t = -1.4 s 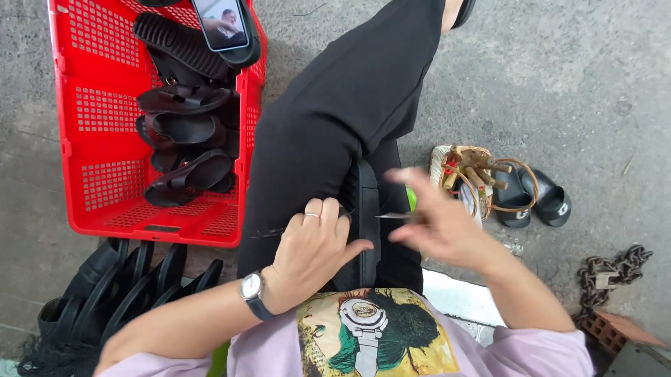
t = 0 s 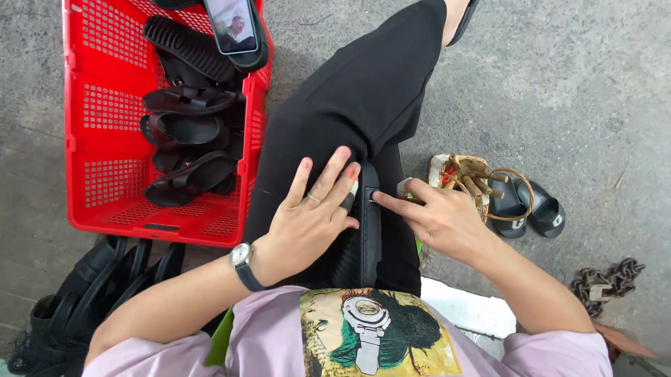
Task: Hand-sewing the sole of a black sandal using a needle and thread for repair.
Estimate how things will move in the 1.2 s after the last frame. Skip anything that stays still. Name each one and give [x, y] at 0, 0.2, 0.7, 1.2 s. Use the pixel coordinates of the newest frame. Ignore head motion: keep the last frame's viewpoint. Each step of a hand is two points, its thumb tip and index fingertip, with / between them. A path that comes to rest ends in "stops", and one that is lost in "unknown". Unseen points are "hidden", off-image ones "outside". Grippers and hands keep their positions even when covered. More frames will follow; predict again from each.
left hand: [354, 222]/[338, 207] [355, 217]/[338, 204] [359, 216]/[339, 211] [362, 224]/[342, 193]
right hand: [405, 209]/[377, 194] [405, 213]/[377, 195] [413, 215]/[382, 198] [383, 215]/[376, 197]

